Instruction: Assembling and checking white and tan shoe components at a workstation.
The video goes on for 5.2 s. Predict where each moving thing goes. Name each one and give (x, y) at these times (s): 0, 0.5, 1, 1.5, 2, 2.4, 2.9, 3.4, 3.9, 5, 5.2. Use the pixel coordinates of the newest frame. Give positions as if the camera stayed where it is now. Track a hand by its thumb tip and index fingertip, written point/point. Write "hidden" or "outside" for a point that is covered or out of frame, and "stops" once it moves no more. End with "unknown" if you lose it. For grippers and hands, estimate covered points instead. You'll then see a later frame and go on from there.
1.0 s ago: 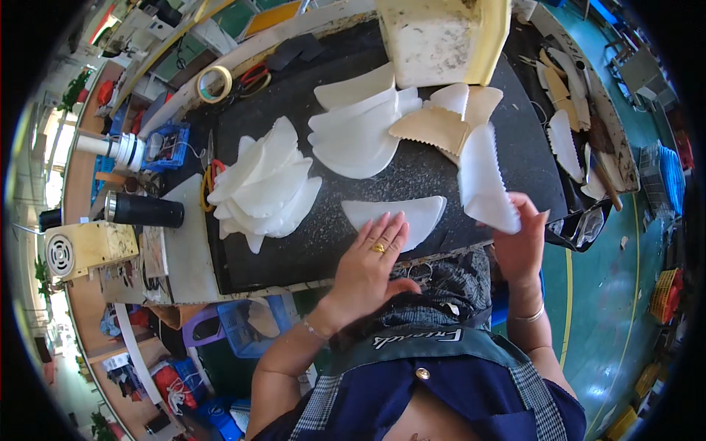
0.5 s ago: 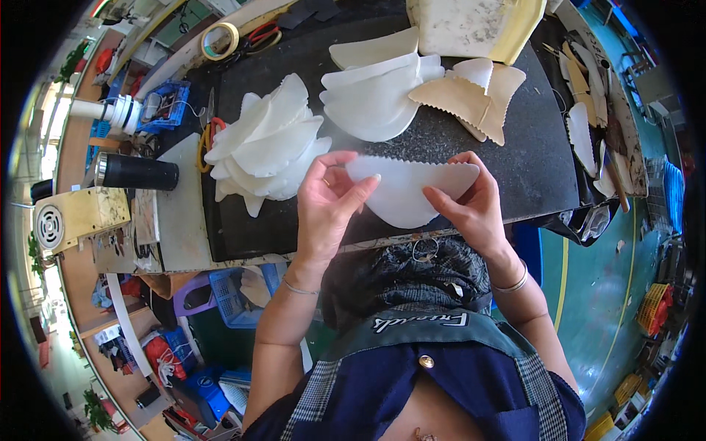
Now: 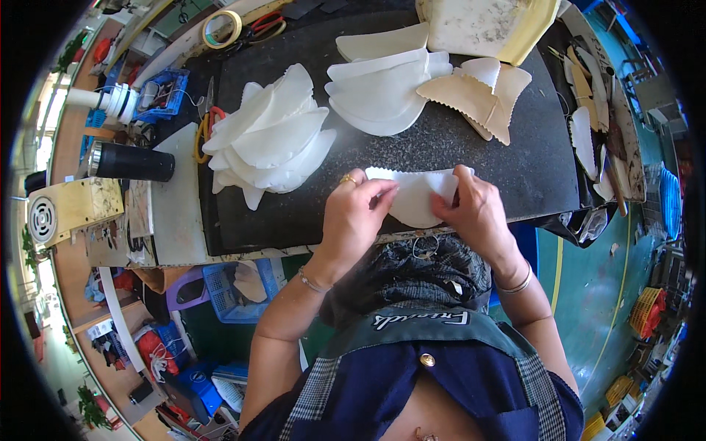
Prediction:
white serrated fabric piece: (415, 195) (424, 195) (374, 162) (265, 111) stops
smooth white half-moon piece: (417, 216) (417, 216) (372, 168) hidden hidden hidden hidden hidden hidden hidden hidden
smooth white half-moon piece: (381, 107) (381, 107) (381, 107) (381, 107) (393, 118) (421, 179) (427, 175) stops
white serrated fabric piece: hidden hidden hidden hidden hidden hidden hidden (461, 208) (426, 162) (413, 192) (418, 193)
tan serrated backing piece: (461, 96) (461, 96) (461, 96) (462, 94) (479, 102) (471, 111) (484, 208) (461, 225) (510, 301) hidden hidden
left hand: (391, 193)/(390, 181) (389, 199)/(391, 160) (360, 180)/(364, 155) (344, 148)/(342, 108) (378, 119)/(384, 108) (447, 205)/(435, 153) (466, 255)/(473, 236) (442, 206)/(442, 212) (403, 192)/(406, 177) (383, 193)/(361, 157) (394, 210)/(391, 153)
right hand: (439, 196)/(458, 189) (476, 183)/(489, 169) (494, 161)/(495, 143) (500, 134)/(503, 117) (509, 146)/(510, 142) (512, 178)/(508, 181) (478, 237)/(491, 249) (480, 221)/(477, 229) (490, 278)/(483, 225) (434, 197)/(450, 182) (489, 164)/(506, 144)

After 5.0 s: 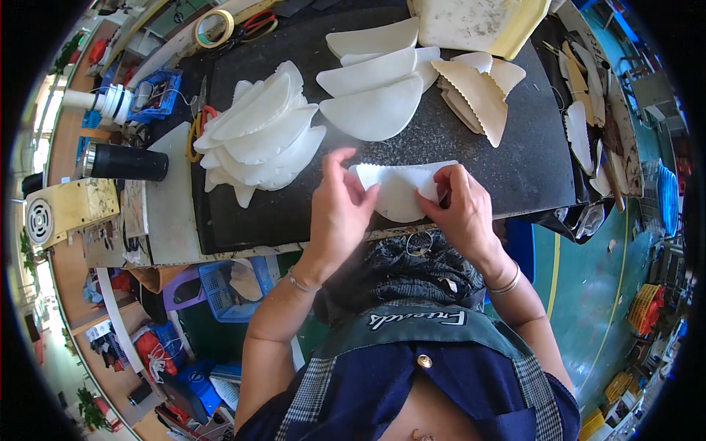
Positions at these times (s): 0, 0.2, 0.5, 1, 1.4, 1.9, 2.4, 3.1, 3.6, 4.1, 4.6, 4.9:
smooth white half-moon piece: (404, 207) (404, 207) (418, 182) hidden hidden hidden hidden hidden hidden hidden hidden hidden
white serrated fabric piece: (404, 187) (409, 188) (409, 180) (256, 108) stops
tan serrated backing piece: (477, 96) (477, 96) (482, 87) (374, 222) (487, 194) (478, 202) (452, 175) (516, 220) (498, 220) (491, 239) (484, 256) (484, 256)
white serrated fabric piece: hidden hidden hidden hidden hidden hidden hidden (499, 221) (445, 228) (438, 288) (405, 177) (393, 174)
left hand: (374, 188)/(351, 152) (385, 205)/(380, 148) (384, 211)/(384, 200) (425, 201)/(416, 172) (444, 253)/(457, 234) (431, 219)/(436, 213) (436, 219)/(447, 204) (446, 251)/(439, 174) (434, 231)/(398, 132) (455, 246)/(394, 148) (376, 185)/(350, 141) (366, 169)/(336, 135)
right hand: (426, 192)/(442, 177) (482, 159)/(499, 138) (505, 141)/(505, 134) (466, 209)/(454, 208) (455, 244)/(463, 244) (450, 226)/(438, 223) (449, 222)/(450, 211) (551, 194)/(543, 193) (558, 191)/(544, 188) (476, 243)/(468, 229) (439, 173)/(456, 142) (414, 172)/(427, 145)

